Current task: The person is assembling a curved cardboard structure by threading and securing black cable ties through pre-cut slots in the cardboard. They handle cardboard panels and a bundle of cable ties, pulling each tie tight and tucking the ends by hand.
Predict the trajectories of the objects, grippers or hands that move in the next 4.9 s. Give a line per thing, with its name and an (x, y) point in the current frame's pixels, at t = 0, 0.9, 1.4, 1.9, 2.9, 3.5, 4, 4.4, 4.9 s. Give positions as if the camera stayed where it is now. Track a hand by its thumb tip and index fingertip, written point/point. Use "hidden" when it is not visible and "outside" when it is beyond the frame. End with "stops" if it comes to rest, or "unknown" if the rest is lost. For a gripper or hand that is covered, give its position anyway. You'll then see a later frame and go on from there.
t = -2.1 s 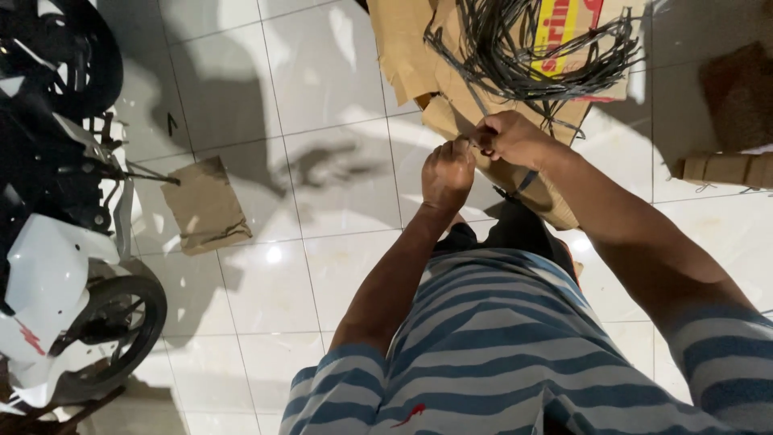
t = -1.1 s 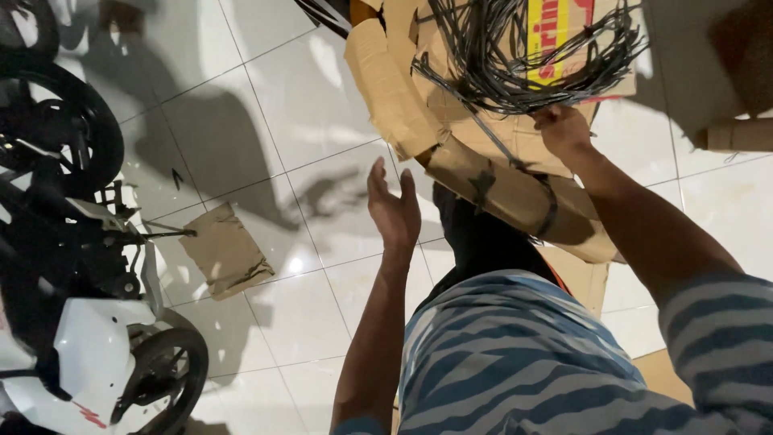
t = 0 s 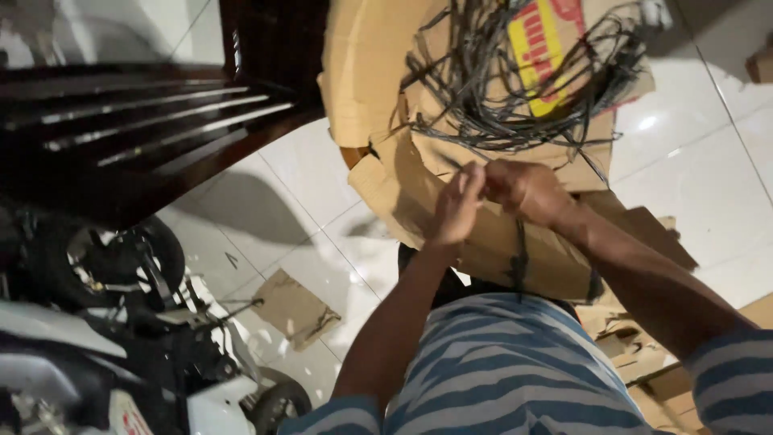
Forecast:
black plastic tie: (465, 167) (618, 226) (612, 214) (578, 247) (442, 180) (458, 182) (466, 241) (468, 244) (452, 234)
left hand: (478, 167)/(484, 171) (453, 184)/(465, 196) (486, 206)/(481, 210) (571, 265)/(566, 269) (373, 213)/(380, 217) (360, 269)/(363, 275) (434, 301)/(437, 292) (467, 249)/(466, 236) (440, 259)/(441, 253)
right hand: (483, 193)/(491, 175) outside/(761, 245) outside (634, 197)/(623, 207) (449, 173)/(450, 176) (518, 165)/(519, 163) (495, 236)/(481, 218) (458, 255)/(451, 263) (473, 251)/(471, 233)

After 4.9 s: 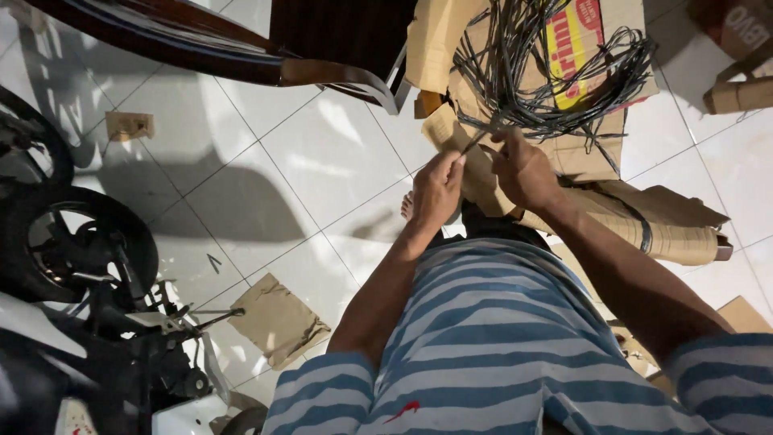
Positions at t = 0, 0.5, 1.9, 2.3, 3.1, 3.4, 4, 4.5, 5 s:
black plastic tie: (476, 139) (468, 163) (488, 168) (495, 173) (488, 177) (478, 173) (507, 165) (507, 159) (497, 157)
left hand: (464, 160)/(464, 157) (478, 175)/(478, 172) (463, 136)/(461, 144) (494, 185)/(471, 168) (472, 182)/(466, 178) (449, 181)/(454, 188) (474, 147)/(482, 151) (486, 158)/(481, 164) (480, 156)/(477, 160)
right hand: (495, 158)/(493, 144) (480, 161)/(482, 146) (485, 175)/(486, 171) (482, 169)/(480, 164) (479, 167)/(477, 161) (486, 148)/(491, 147) (503, 152)/(506, 152) (497, 124)/(487, 121) (486, 149)/(484, 152)

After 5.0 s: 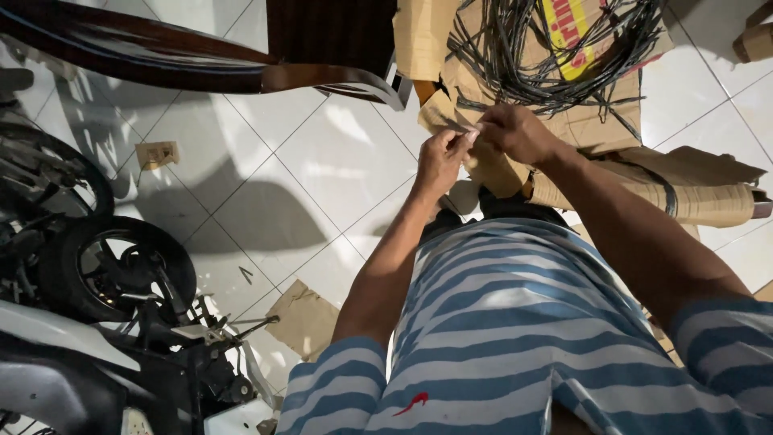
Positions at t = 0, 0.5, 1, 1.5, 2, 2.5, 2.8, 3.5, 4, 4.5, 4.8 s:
dark wooden chair: (268, 51) (268, 51) (268, 51) (268, 51) (268, 51) (268, 51) (268, 51) (263, 78) (307, 74) (316, 82) (323, 94)
black plastic tie: (469, 129) (448, 113) (451, 112) (467, 131) (473, 135) (534, 168) stops
left hand: (474, 137)/(473, 142) (461, 127)/(450, 118) (464, 146)/(455, 109) (458, 139)/(462, 133) (467, 147)/(465, 148) (440, 148)/(425, 136) (353, 93)/(310, 100) (90, 155)/(122, 130) (85, 78)/(44, 57) (87, 94)/(22, 83) (139, 136)/(93, 129)
right hand: (480, 129)/(480, 133) (469, 141)/(468, 129) (471, 141)/(463, 128) (476, 139)/(470, 141) (480, 137)/(479, 139) (519, 120)/(518, 115) (572, 123)/(571, 120) (486, 138)/(486, 116) (403, 147)/(399, 84) (400, 152)/(405, 100) (409, 127)/(421, 89)

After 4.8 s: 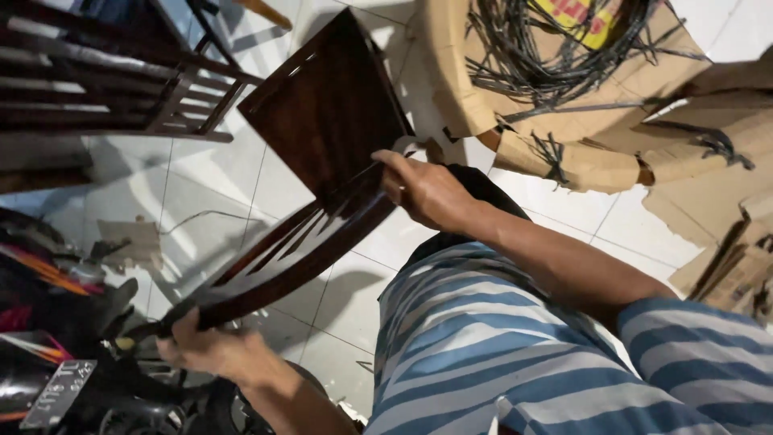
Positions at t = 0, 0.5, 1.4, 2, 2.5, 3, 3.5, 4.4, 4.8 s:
dark wooden chair: (320, 193) (298, 171) stops
bundle of black plastic ties: (556, 54) (556, 54) (524, 32) (508, 24) (521, 5) (526, 27) (500, 35) stops
black plastic tie: hidden hidden hidden hidden hidden (540, 73) (516, 115) (537, 87) (552, 60)
left hand: (209, 312)/(178, 328) (306, 303)/(309, 303) (447, 231)/(449, 227) (464, 164)/(462, 157) (584, 32)/(566, 17) (537, 78)/(539, 93) (513, 87)/(541, 89) (509, 85)/(512, 96) (547, 63)/(552, 56)
right hand: (389, 186)/(379, 154) (450, 119)/(436, 110) (545, 34)/(550, 36) outside outside outside (589, 33)/(581, 6) (561, 44)/(565, 43) (560, 64)/(564, 60)

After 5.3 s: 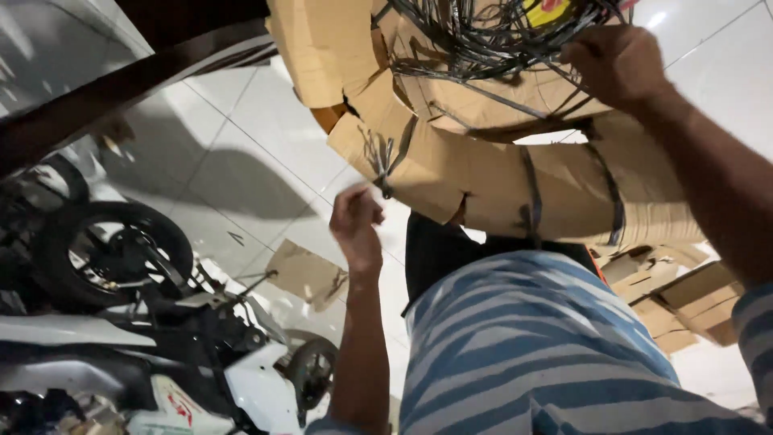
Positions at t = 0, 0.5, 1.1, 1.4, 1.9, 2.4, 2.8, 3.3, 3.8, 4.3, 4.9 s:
black plastic tie: (568, 66) (435, 123) (438, 117) (436, 128) (413, 171) (363, 197) (340, 205) (344, 190) (353, 207) (359, 186) (347, 202)
left hand: (372, 197)/(372, 190) (388, 197)/(396, 190) (376, 235)/(385, 236) (386, 243)/(388, 250) (392, 208)/(395, 188) (354, 201)/(358, 194) (358, 216)/(339, 197) (347, 206)/(347, 198) (359, 204)/(364, 202) (344, 196)/(352, 193) (329, 195)/(346, 200)
right hand: (559, 60)/(564, 65) (449, 124)/(439, 130) (515, 57)/(509, 68) (514, 60)/(528, 67) (454, 147)/(457, 151) (367, 199)/(363, 203) (344, 210)/(354, 215) (358, 188)/(363, 185) (352, 199)/(351, 185) (373, 171)/(379, 163) (370, 196)/(336, 191)

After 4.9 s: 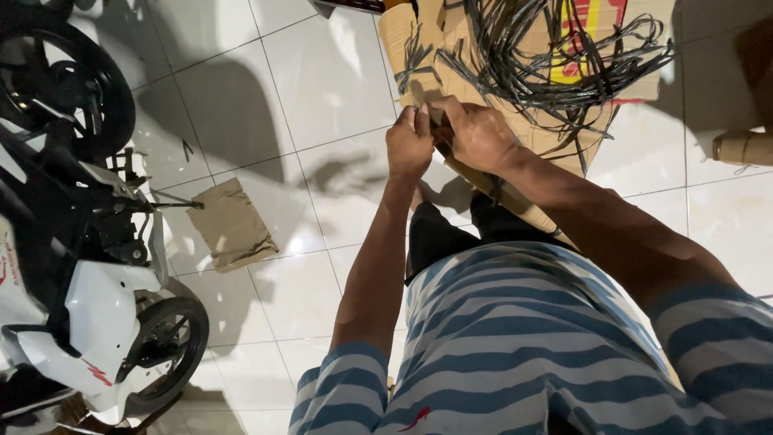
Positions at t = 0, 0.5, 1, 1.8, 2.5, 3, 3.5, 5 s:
black plastic tie: (432, 122) (438, 126) (444, 129) (436, 130) (450, 121) (443, 127) (447, 119) (441, 120)
left hand: (422, 106)/(425, 124) (426, 118)/(422, 102) (457, 141)/(438, 139) (428, 133)/(434, 145) (409, 135)/(418, 135) (451, 137)/(445, 136) (451, 133)/(451, 132) (438, 125)/(431, 95)
right hand: (456, 126)/(438, 102) (454, 135)/(455, 135) (448, 135)/(456, 140) (442, 129)/(444, 131) (482, 114)/(491, 119) (454, 117)/(460, 118) (464, 121)/(456, 122) (460, 128)/(457, 119)

